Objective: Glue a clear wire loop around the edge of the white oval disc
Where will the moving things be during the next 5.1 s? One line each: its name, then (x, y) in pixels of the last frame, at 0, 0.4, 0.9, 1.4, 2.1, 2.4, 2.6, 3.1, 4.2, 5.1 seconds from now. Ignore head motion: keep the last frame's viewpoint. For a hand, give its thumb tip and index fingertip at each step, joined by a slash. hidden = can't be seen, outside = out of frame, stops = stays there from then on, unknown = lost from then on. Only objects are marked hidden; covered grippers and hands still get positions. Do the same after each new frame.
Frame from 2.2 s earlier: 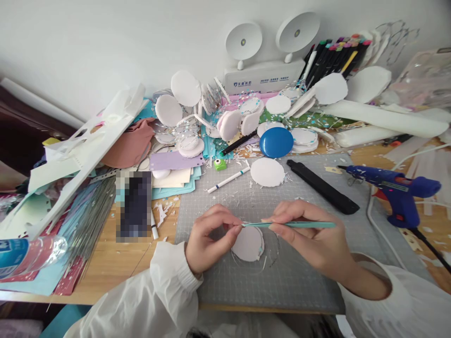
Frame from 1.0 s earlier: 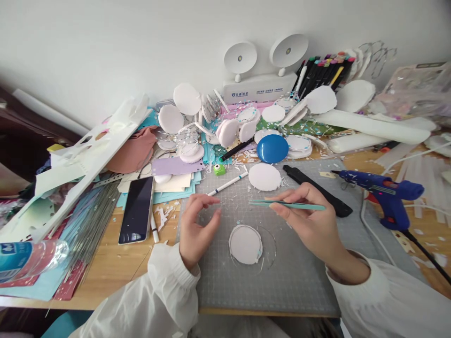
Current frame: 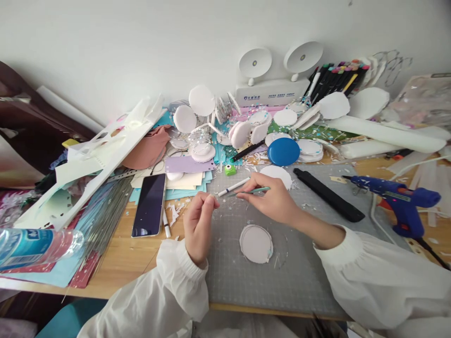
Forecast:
teal tweezers: (249, 192) (245, 195) (247, 194) (286, 207) (282, 216) (288, 213) (293, 219) (294, 226) (286, 243) (226, 244)
left hand: (209, 197)/(217, 211) (218, 200)/(210, 193) (201, 203)/(207, 192) (244, 219)/(247, 212) (249, 224)/(250, 220) (243, 215)/(243, 218) (247, 218)/(245, 222) (253, 227)/(249, 229) (242, 221)/(250, 241) (240, 217)/(229, 237)
right hand: (238, 194)/(247, 195) (234, 199)/(243, 197) (234, 196)/(245, 197) (281, 207)/(295, 208) (274, 217)/(288, 219) (280, 213)/(294, 215) (283, 219)/(301, 220) (281, 228)/(302, 232) (276, 238)/(278, 246) (377, 212)/(403, 223)

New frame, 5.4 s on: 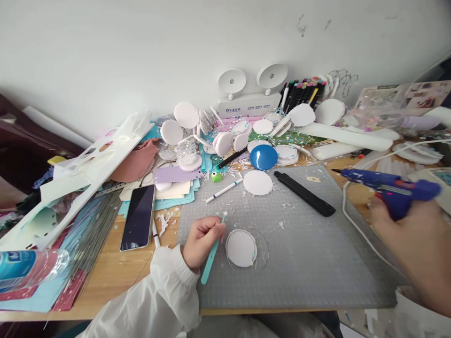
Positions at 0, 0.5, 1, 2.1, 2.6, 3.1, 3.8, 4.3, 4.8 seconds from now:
teal tweezers: (213, 250) (215, 253) (218, 257) (219, 257) (221, 256) (225, 254) (242, 249) (300, 198) (286, 213)
blue hot glue gun: (391, 189) (284, 199) (275, 207) (276, 208) (347, 194) (344, 196) stops
white oval disc with clear wire loop: (241, 249) (241, 249) (241, 249) (241, 249) (241, 249) (241, 249) (241, 249) (240, 243) (238, 237)
left hand: (227, 222)/(217, 243) (231, 226)/(219, 247) (235, 232)/(215, 249) (236, 232)/(217, 251) (234, 231)/(223, 253) (231, 228)/(231, 250) (223, 219)/(218, 244) (246, 270)/(248, 217) (246, 261)/(236, 209)
right hand: (360, 201)/(397, 205) (282, 211)/(292, 219) (276, 218)/(287, 227) (280, 215)/(285, 218) (341, 202)/(357, 200) unknown

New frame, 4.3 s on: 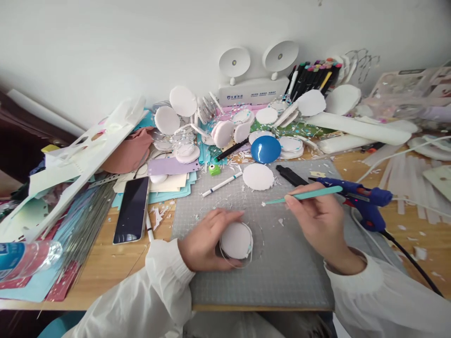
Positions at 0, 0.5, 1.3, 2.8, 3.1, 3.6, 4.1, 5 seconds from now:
teal tweezers: (304, 195) (288, 212) (288, 224) (269, 210) (268, 211) (269, 211) (292, 198) (289, 198)
left hand: (241, 268)/(246, 214) (242, 260)/(233, 206) (243, 260)/(233, 206) (241, 258)/(230, 209) (241, 257)/(230, 209) (241, 256)/(228, 208) (242, 261)/(240, 208) (205, 213)/(193, 238)
right hand: (287, 198)/(292, 200) (273, 216)/(275, 217) (272, 225)/(270, 225) (263, 212)/(266, 214) (262, 212)/(264, 214) (263, 212)/(264, 212) (278, 197)/(283, 196) (277, 197)/(283, 197)

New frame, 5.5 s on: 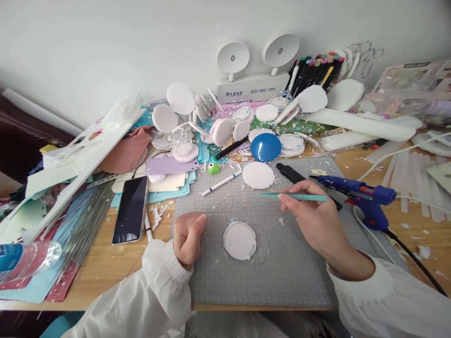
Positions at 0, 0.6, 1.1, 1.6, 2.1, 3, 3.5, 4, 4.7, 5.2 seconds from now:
teal tweezers: (292, 196) (275, 194) (228, 201) (241, 197) (240, 198) (255, 204) (261, 216) (262, 216) (261, 217) (262, 209)
left hand: (203, 214)/(191, 241) (221, 254)/(200, 269) (237, 292)/(216, 296) (235, 282)/(213, 291) (234, 277)/(214, 288) (231, 269)/(214, 283) (233, 269)/(215, 282) (224, 257)/(208, 274) (207, 226)/(195, 252) (221, 226)/(223, 223)
right hand: (281, 195)/(292, 195) (257, 196)/(270, 197) (218, 206)/(225, 206) (229, 200)/(239, 202) (230, 201)/(238, 202) (242, 210)/(253, 209) (246, 220)/(256, 220) (248, 218)/(256, 221) (248, 221)/(254, 223) (253, 209)/(269, 209)

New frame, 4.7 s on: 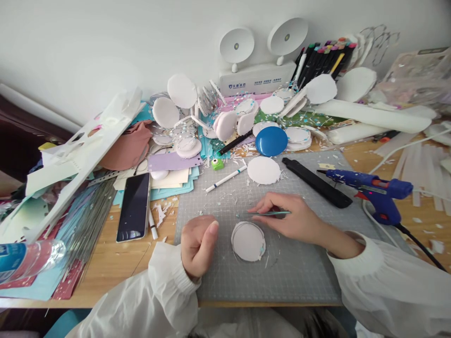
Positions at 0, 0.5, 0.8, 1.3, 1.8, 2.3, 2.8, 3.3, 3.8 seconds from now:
teal tweezers: (269, 213) (271, 205) (267, 211) (266, 211) (268, 213) (270, 212) (271, 212) (270, 211) (276, 206)
left hand: (214, 223)/(203, 250) (229, 223)/(230, 219) (239, 229)/(240, 222) (242, 230)/(237, 225) (244, 237)/(238, 231) (237, 227)/(238, 230) (237, 225)/(238, 231) (235, 224)/(234, 230) (231, 221)/(235, 226)
right hand: (255, 217)/(262, 219) (261, 205)/(277, 205) (258, 212)/(274, 211) (259, 213)/(272, 211) (260, 213)/(276, 212) (263, 214)/(278, 213) (264, 213)/(279, 212) (263, 213)/(277, 212) (270, 205)/(284, 206)

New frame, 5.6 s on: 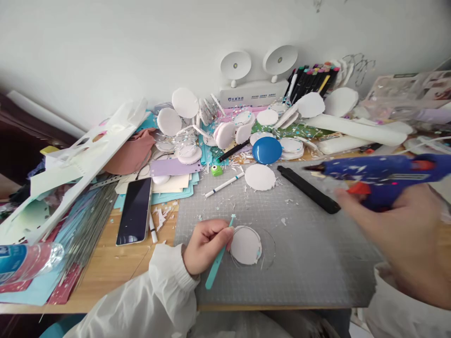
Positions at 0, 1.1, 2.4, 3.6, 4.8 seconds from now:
teal tweezers: (220, 253) (221, 256) (227, 254) (294, 194) (293, 204)
blue hot glue gun: (384, 176) hidden (354, 182) stops
white oval disc with clear wire loop: (245, 245) (245, 245) (245, 245) (245, 236) (245, 233)
left hand: (235, 227)/(225, 252) (241, 233)/(224, 258) (230, 224)/(238, 244) (249, 262)/(243, 211) (252, 260)/(243, 213)

